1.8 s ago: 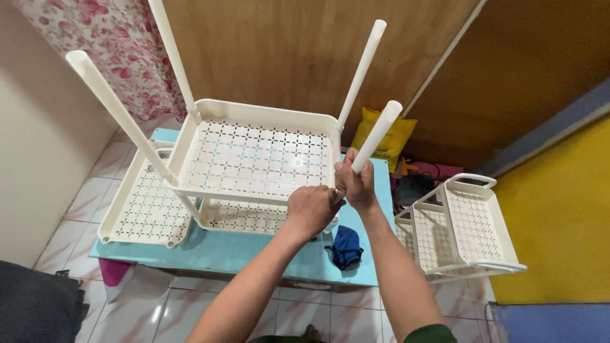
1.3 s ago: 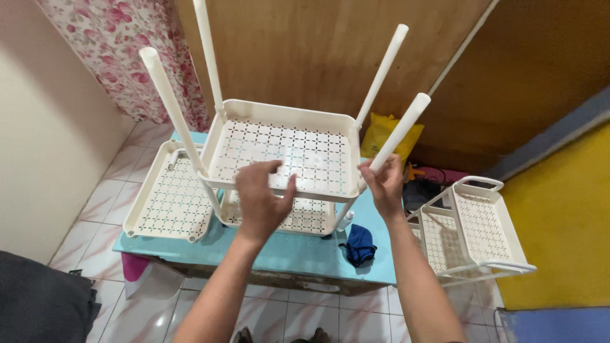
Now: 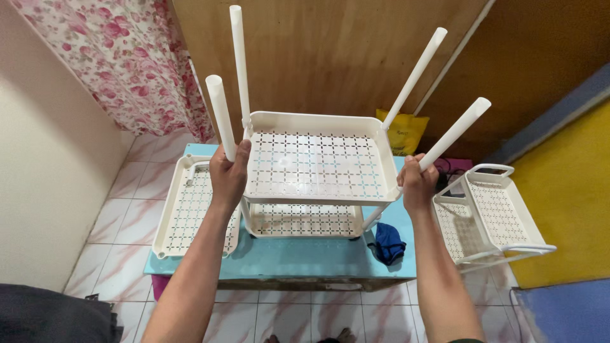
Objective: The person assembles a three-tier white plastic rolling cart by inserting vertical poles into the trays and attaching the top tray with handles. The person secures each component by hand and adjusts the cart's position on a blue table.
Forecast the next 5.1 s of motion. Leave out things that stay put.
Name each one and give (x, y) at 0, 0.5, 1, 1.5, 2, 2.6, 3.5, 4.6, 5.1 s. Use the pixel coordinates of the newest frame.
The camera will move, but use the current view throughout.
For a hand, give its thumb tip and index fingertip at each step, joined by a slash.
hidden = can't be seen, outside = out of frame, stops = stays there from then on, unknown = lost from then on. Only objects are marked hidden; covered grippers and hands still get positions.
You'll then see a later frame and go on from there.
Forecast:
left hand: (246, 143)/(245, 159) (353, 164)/(343, 156) (378, 162)/(370, 142) (380, 161)/(373, 146) (376, 162)/(370, 147) (360, 177)/(354, 151) (280, 261)/(264, 234) (224, 285)/(206, 260) (176, 255)/(164, 234)
right hand: (409, 158)/(408, 170) (443, 131)/(434, 127) (388, 95)/(391, 106) (392, 101)/(397, 112) (388, 100)/(393, 112) (437, 136)/(423, 129) (352, 255)/(367, 228) (285, 279)/(292, 249) (225, 251)/(233, 230)

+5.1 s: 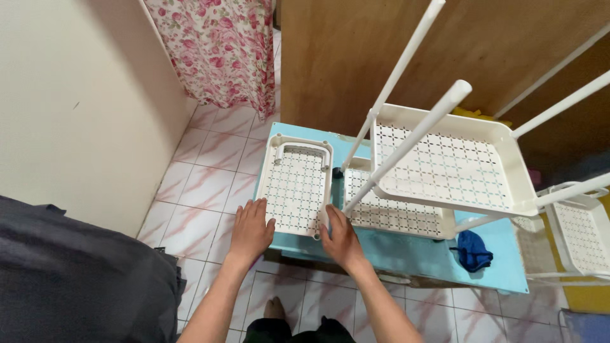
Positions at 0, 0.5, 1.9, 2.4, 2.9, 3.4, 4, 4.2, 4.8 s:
white U-shaped plastic handle: (304, 146) (304, 146) (298, 146) (302, 147) (287, 168) (285, 205) (289, 206) (289, 199) (289, 199)
left hand: (272, 221)/(263, 199) (272, 205)/(265, 188) (278, 171)/(272, 170) (278, 163)/(277, 161) (262, 182)/(256, 177) (257, 212)/(253, 209) (272, 216)/(264, 208) (311, 217)/(302, 196) (388, 232)/(380, 209)
right hand: (322, 226)/(329, 207) (311, 211)/(318, 199) (311, 189)/(318, 182) (314, 175)/(322, 169) (311, 190)/(317, 185) (311, 220)/(315, 215) (311, 233)/(314, 215) (348, 243)/(349, 224) (491, 232)/(495, 219)

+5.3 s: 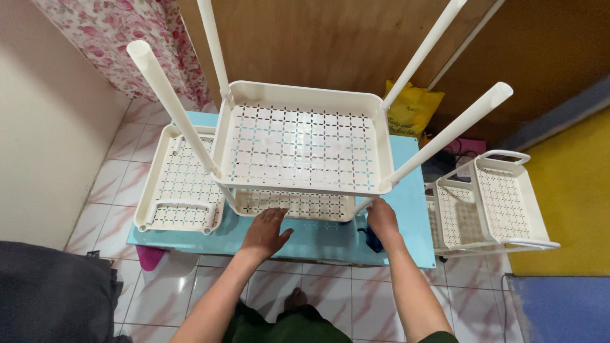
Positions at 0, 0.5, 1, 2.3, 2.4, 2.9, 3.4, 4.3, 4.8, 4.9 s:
white plastic cart frame with four upright poles: (301, 152) (301, 152) (301, 152) (369, 116) (372, 114) (374, 114) (381, 122) stops
small clear bottle with white cap: hidden (357, 237) (338, 251) stops
left hand: (290, 231)/(284, 209) (268, 242)/(260, 219) (230, 211)/(214, 194) (294, 146)/(291, 135) (296, 144)/(294, 133) (301, 143)/(297, 132) (300, 163)/(290, 135) (164, 183)/(150, 153) (144, 216)/(138, 213) (143, 222)/(140, 219)
right hand: (371, 209)/(372, 201) (354, 237)/(359, 231) (353, 226)/(371, 213) (423, 160)/(428, 159) (425, 159)/(429, 157) (425, 159)/(432, 155) (419, 176)/(437, 172) (247, 185)/(261, 163) (220, 214)/(231, 202) (214, 219)/(226, 208)

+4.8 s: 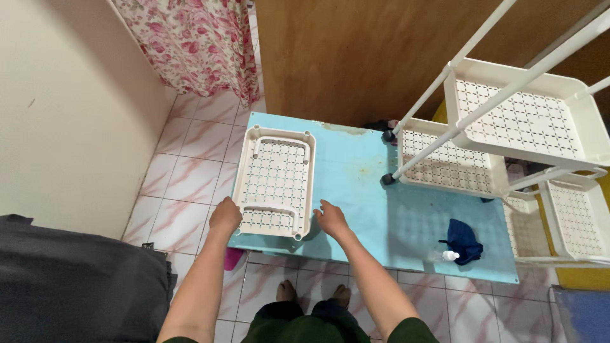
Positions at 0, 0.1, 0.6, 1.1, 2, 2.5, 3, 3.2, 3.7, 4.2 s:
white perforated plastic tray: (275, 183) (275, 182) (299, 180) (342, 190) (347, 191) stops
white U-shaped plastic handle: (269, 207) (269, 207) (295, 204) (341, 214) (343, 216) (344, 203) (369, 198) (370, 205) (352, 230) (348, 237)
white U-shaped plastic handle: (283, 140) (283, 140) (307, 135) (349, 145) stops
left hand: (238, 208)/(229, 205) (236, 214)/(230, 211) (256, 215)/(255, 209) (301, 224)/(299, 217) (312, 223)/(309, 216) (310, 212)/(312, 201) (330, 209)/(330, 193) (331, 219)/(331, 201) (318, 233)/(317, 221) (313, 237)/(314, 226)
right hand: (314, 209)/(321, 198) (308, 214)/(315, 203) (336, 221)/(335, 214) (377, 228)/(376, 221) (364, 231)/(370, 227) (364, 217)/(371, 213) (394, 215)/(395, 211) (398, 222)/(397, 218) (377, 243)/(379, 234) (375, 249)/(377, 242)

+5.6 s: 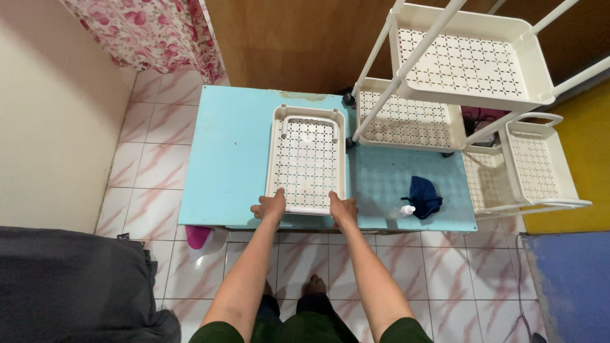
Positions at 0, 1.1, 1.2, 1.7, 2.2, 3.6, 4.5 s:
white perforated plastic tray: (307, 162) (307, 163) (308, 162) (307, 164) (307, 165) (287, 158) (294, 174)
white U-shaped plastic handle: (307, 210) (306, 211) (307, 212) (305, 211) (307, 214) (333, 197) (356, 149)
white U-shaped plastic handle: (310, 118) (310, 118) (310, 118) (310, 118) (309, 118) (251, 121) (244, 174)
left hand: (283, 190)/(262, 201) (282, 189)/(263, 201) (278, 188)/(266, 200) (269, 180)/(255, 177) (268, 156)/(259, 155) (245, 168)/(242, 170) (278, 203)/(276, 206)
right hand: (331, 191)/(351, 202) (333, 195)/(348, 205) (337, 193)/(341, 205) (350, 193)/(348, 192) (341, 169)/(349, 163) (343, 148)/(340, 146) (331, 137)/(328, 137)

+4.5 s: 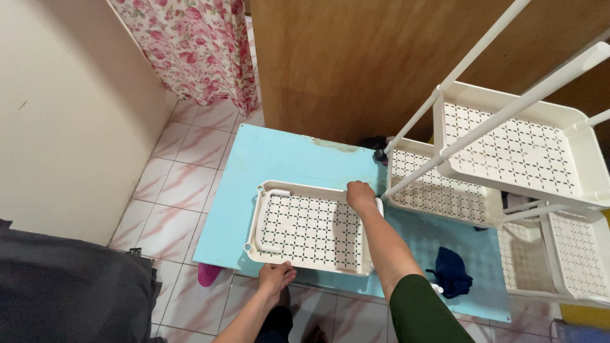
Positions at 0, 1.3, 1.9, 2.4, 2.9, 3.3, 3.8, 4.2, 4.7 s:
white U-shaped plastic handle: (379, 214) (376, 236) stops
white U-shaped plastic handle: (260, 219) (263, 213) (321, 226) (325, 241) (275, 215) (265, 214) (255, 217) stops
left hand: (290, 258)/(288, 260) (266, 235)/(262, 230) (310, 258)/(301, 249) (303, 288)/(305, 273) (248, 254)/(249, 240) (241, 245)/(245, 240) (248, 240)/(256, 238) (250, 243)/(257, 242) (245, 220)/(256, 235)
right hand: (353, 193)/(351, 192) (316, 237)/(320, 231) (321, 245)/(318, 243) (317, 258)/(313, 253) (260, 244)/(270, 230) (255, 240)/(264, 228) (247, 242)/(256, 233) stops

